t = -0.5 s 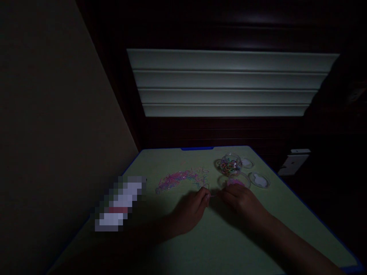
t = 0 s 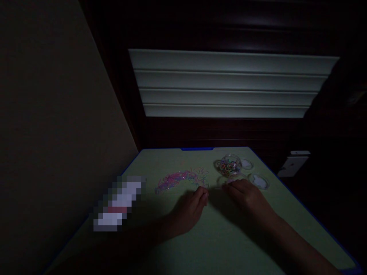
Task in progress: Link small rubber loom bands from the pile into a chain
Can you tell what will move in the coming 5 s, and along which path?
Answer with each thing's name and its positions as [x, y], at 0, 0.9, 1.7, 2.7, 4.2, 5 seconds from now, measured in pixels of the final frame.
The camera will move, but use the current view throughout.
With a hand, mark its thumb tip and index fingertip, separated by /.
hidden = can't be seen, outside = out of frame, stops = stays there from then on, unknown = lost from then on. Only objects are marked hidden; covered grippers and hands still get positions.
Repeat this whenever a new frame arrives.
small pink rubber band: [222, 187] [240, 178] hidden hidden hidden hidden
left hand: [206, 196]/[207, 202] [205, 194]/[205, 202] [197, 188]/[198, 190] [193, 191]/[195, 192] [207, 190]/[207, 195] [209, 194]/[210, 199]
right hand: [231, 194]/[223, 190] [248, 182]/[242, 180] [231, 193]/[224, 189] [231, 194]/[224, 190] [228, 194]/[220, 188] [225, 201]/[220, 199]

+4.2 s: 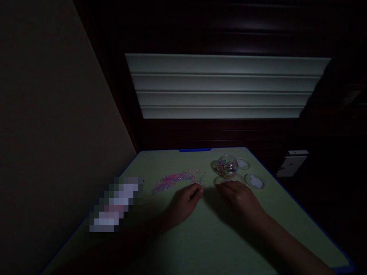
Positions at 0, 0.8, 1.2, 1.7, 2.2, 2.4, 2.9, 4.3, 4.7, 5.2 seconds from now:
small pink rubber band: [204, 189] [208, 191] [209, 191] [221, 184] [231, 180] [235, 178] hidden hidden hidden hidden
left hand: [202, 191]/[203, 196] [205, 195]/[206, 200] [205, 195]/[205, 201] [205, 196]/[205, 200] [204, 195]/[204, 201] [204, 195]/[204, 200] [197, 188]/[198, 192] [183, 189]/[187, 186] stops
right hand: [223, 195]/[215, 189] [221, 201]/[215, 200] [221, 200]/[217, 201] [226, 193]/[221, 190] unknown

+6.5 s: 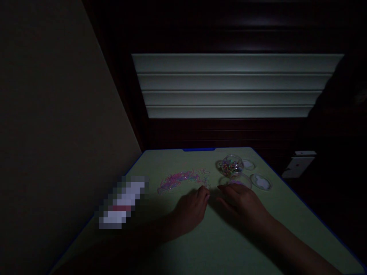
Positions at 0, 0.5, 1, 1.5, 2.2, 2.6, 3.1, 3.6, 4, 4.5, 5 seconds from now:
small pink rubber band: [209, 190] [213, 193] [217, 193] [228, 185] [240, 182] hidden hidden hidden hidden hidden hidden
left hand: [207, 197]/[208, 199] [208, 199]/[209, 200] [209, 199]/[210, 201] [208, 200]/[210, 201] [208, 200]/[209, 202] [208, 200]/[209, 203] [209, 200]/[210, 202] [206, 198]/[208, 199] [199, 189]/[200, 190] stops
right hand: [222, 200]/[219, 192] [222, 201]/[221, 203] [224, 200]/[221, 202] [232, 191]/[230, 193] [243, 184]/[244, 187] [245, 185]/[242, 185] [235, 187]/[232, 185] [228, 198]/[226, 201] stops

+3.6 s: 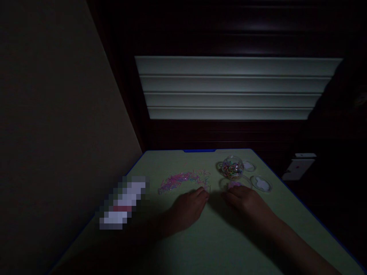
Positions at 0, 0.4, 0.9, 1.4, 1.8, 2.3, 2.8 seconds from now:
small pink rubber band: hidden hidden hidden hidden hidden [205, 184] [210, 190]
left hand: [206, 199]/[209, 200] [199, 191]/[201, 191] [199, 191]/[200, 193] [199, 191]/[200, 192] [199, 189]/[201, 189] [200, 193]/[204, 191] [208, 195]/[210, 199]
right hand: [229, 200]/[226, 202] [229, 202]/[225, 202] [229, 202]/[227, 205] [229, 202]/[226, 204] [230, 202]/[226, 204] [229, 198]/[226, 200] [230, 197]/[224, 193]

